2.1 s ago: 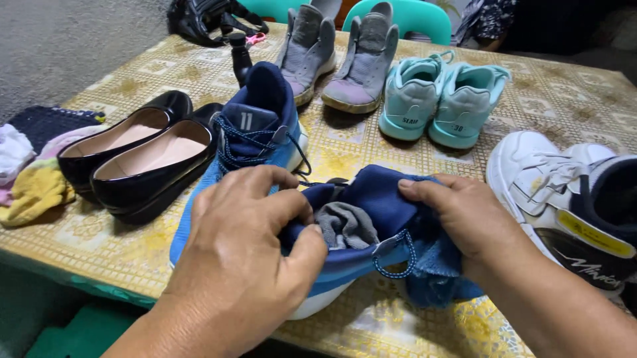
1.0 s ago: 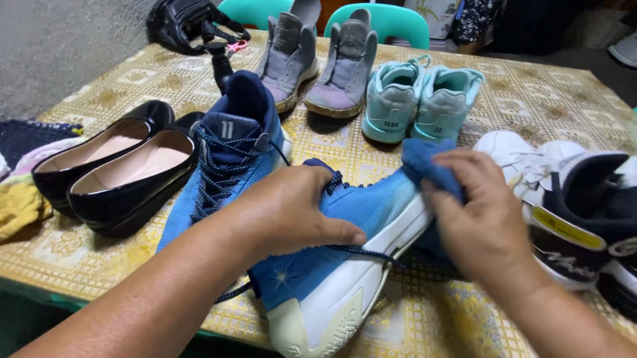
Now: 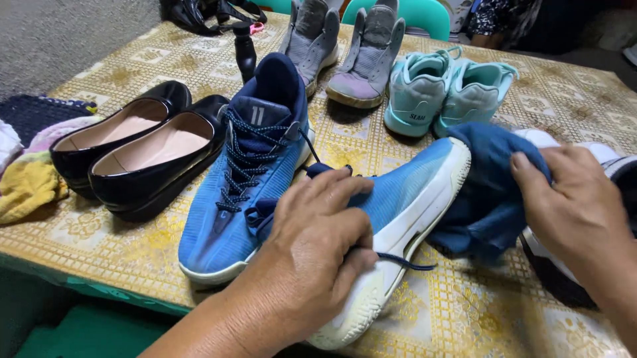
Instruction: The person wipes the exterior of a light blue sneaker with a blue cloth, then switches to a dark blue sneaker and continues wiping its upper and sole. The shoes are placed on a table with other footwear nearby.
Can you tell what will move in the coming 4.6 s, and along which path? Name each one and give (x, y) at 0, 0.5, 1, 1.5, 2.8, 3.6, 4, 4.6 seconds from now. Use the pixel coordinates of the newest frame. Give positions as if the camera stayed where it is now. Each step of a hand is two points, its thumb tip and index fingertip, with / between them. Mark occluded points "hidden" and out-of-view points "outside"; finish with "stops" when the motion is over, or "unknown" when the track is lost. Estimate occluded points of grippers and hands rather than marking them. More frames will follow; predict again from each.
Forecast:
blue sneaker with white sole: (383, 224) (379, 214) (364, 225) (390, 222) (366, 195) (359, 198) (375, 205) (371, 204)
blue cloth: (488, 194) (433, 254) (426, 186) (428, 346) (410, 300) (409, 287) (409, 307) (419, 300)
left hand: (374, 264)/(365, 246) (410, 303)/(367, 193) (397, 323)/(348, 194) (392, 310)/(363, 193) (386, 308)/(351, 187) (385, 304)/(348, 187) (387, 312)/(353, 192) (387, 305)/(352, 190)
right hand: (517, 164)/(523, 159) (452, 263)/(450, 247) (413, 204)/(416, 190) (398, 280)/(390, 264) (375, 244)/(382, 238) (380, 235)/(380, 230) (395, 246)/(400, 247) (395, 241)/(398, 252)

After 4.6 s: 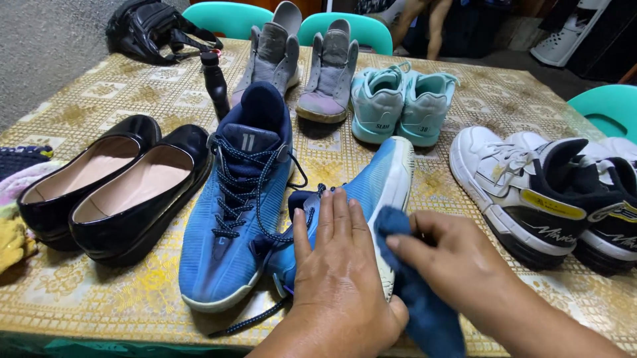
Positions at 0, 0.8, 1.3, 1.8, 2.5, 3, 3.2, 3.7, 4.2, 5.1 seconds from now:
blue sneaker with white sole: (363, 209) (362, 216) (360, 215) (365, 220) (351, 236) (354, 236) (349, 229) (352, 231) (349, 226) (354, 241)
blue cloth: (418, 288) (404, 298) (419, 258) (424, 318) (398, 295) (410, 293) (348, 254) (417, 285) (358, 263) (433, 324)
left hand: (392, 298)/(344, 199) (388, 311)/(345, 203) (394, 297)/(345, 202) (390, 309)/(346, 206) (379, 340)/(313, 218) (375, 331)/(306, 226) (374, 335)/(307, 225) (382, 326)/(305, 222) (386, 331)/(308, 225) outside/(304, 225)
right hand: (388, 240)/(392, 249) (389, 273)/(385, 275) (396, 175)/(403, 166) (404, 275)/(404, 277) (372, 252)/(371, 235) (375, 230)/(378, 220) (356, 280)/(355, 261) (372, 219)/(375, 207) (362, 287)/(362, 271) (444, 344)/(444, 332)

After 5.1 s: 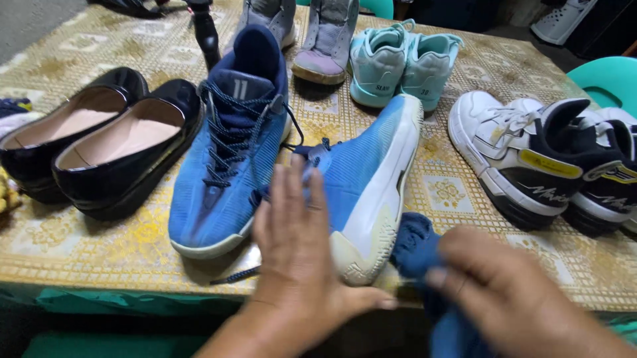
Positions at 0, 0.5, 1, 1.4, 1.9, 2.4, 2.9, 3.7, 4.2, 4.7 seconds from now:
blue sneaker with white sole: (350, 194) (339, 181) (334, 184) (334, 184) (334, 184) (338, 178) (337, 172) (344, 169) (342, 172) (339, 176)
blue cloth: (426, 268) (337, 226) (473, 252) (545, 268) (418, 218) (420, 144) (407, 135) (409, 138) (411, 144) (403, 140)
left hand: (388, 302)/(303, 167) (382, 281)/(300, 163) (449, 306)/(422, 182) (572, 258)/(539, 251) outside/(607, 231) (402, 196)/(353, 116) (391, 187)/(338, 117) (397, 187)/(343, 117) (398, 190)/(344, 118) (399, 191)/(344, 123)
right hand: (436, 285)/(436, 275) (356, 252)/(347, 232) (537, 203)/(493, 203) (601, 200)/(550, 201) (518, 203)/(497, 207) (405, 153)/(412, 170) (400, 98)/(396, 108) (386, 93)/(384, 97) (391, 159)/(376, 153) (392, 151)/(382, 155)

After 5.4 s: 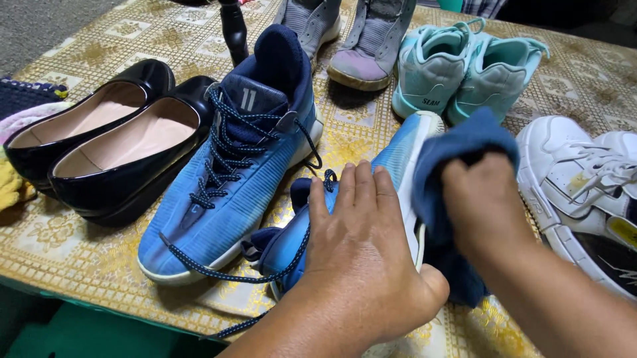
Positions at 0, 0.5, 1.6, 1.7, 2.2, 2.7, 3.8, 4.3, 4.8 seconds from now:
blue sneaker with white sole: (353, 219) (354, 225) (357, 226) (356, 229) (369, 238) (362, 234) (367, 240) (367, 237) (368, 244)
blue cloth: (453, 174) (451, 188) (428, 264) (432, 266) (446, 194) (434, 242) (454, 270) (450, 266) (434, 194)
left hand: (425, 271)/(369, 169) (434, 271)/(366, 166) (356, 275)/(324, 208) (418, 340)/(314, 207) (408, 332)/(319, 207) (397, 336)/(316, 207) (397, 334)/(318, 209) (410, 333)/(319, 211) (405, 333)/(320, 217)
right hand: (445, 153)/(449, 160) (423, 243)/(419, 228) (425, 307)/(395, 262) (424, 308)/(397, 286) (450, 140)/(442, 149) (433, 299)/(409, 259) (446, 323)/(416, 290) (445, 310)/(413, 277) (437, 171)/(446, 180)

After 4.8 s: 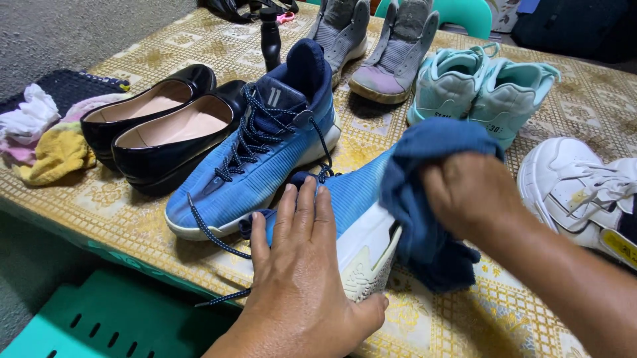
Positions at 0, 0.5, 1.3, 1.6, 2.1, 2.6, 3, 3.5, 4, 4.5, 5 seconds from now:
blue sneaker with white sole: (350, 219) (348, 216) (356, 218) (347, 215) (360, 233) (394, 226) (359, 221) (356, 223) (357, 221) (362, 228) (438, 238)
blue cloth: (423, 189) (420, 182) (429, 188) (418, 184) (475, 242) (540, 246) (516, 251) (486, 227) (476, 207) (493, 225) (542, 222)
left hand: (376, 299)/(310, 191) (375, 295)/(309, 190) (378, 299)/(316, 189) (373, 300)/(310, 191) (348, 208)/(294, 169) (375, 257)/(397, 231) (480, 237)/(468, 199) (452, 273)/(422, 184) (442, 264)/(425, 184) (437, 256)/(417, 183) (445, 146)/(408, 108)
right hand: (426, 167)/(436, 178) (414, 193)/(408, 191) (433, 158)/(453, 182) (409, 216)/(401, 198) (530, 265)/(518, 250) (595, 215)/(549, 206) (523, 242)/(510, 209) (493, 229)/(463, 200) (452, 218)/(451, 217) (486, 248)/(468, 207) (543, 235)/(522, 203)

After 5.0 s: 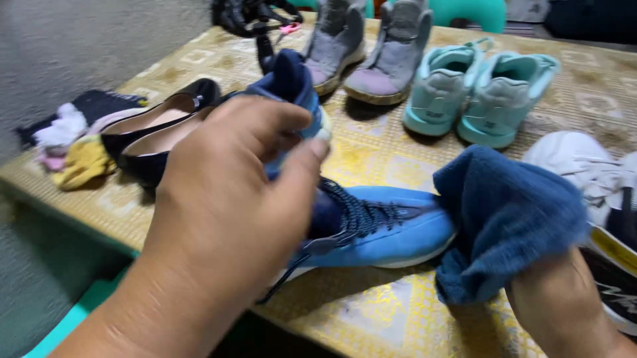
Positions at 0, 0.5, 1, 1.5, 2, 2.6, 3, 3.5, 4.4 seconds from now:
blue sneaker with white sole: (338, 227) (330, 234) (304, 232) (305, 231) (295, 236) (282, 222) (285, 221) (324, 214) (291, 196)
blue cloth: (503, 219) (434, 222) (374, 218) (344, 224) (320, 213) (320, 217) (315, 212) (331, 207) (364, 195)
left hand: (333, 145)/(314, 113) (313, 191)/(276, 194) (295, 195)/(291, 168) (290, 194)/(299, 195) (276, 138)/(312, 167) (267, 136)/(312, 161) (272, 137)/(313, 168) (326, 222)/(303, 174) (307, 136)/(300, 132)
right hand: (503, 231)/(485, 200) (429, 207)/(398, 215) (363, 250)/(353, 230) (340, 257)/(314, 222) (311, 226)/(274, 199) (317, 238)/(293, 207) (311, 238)/(290, 191) unknown

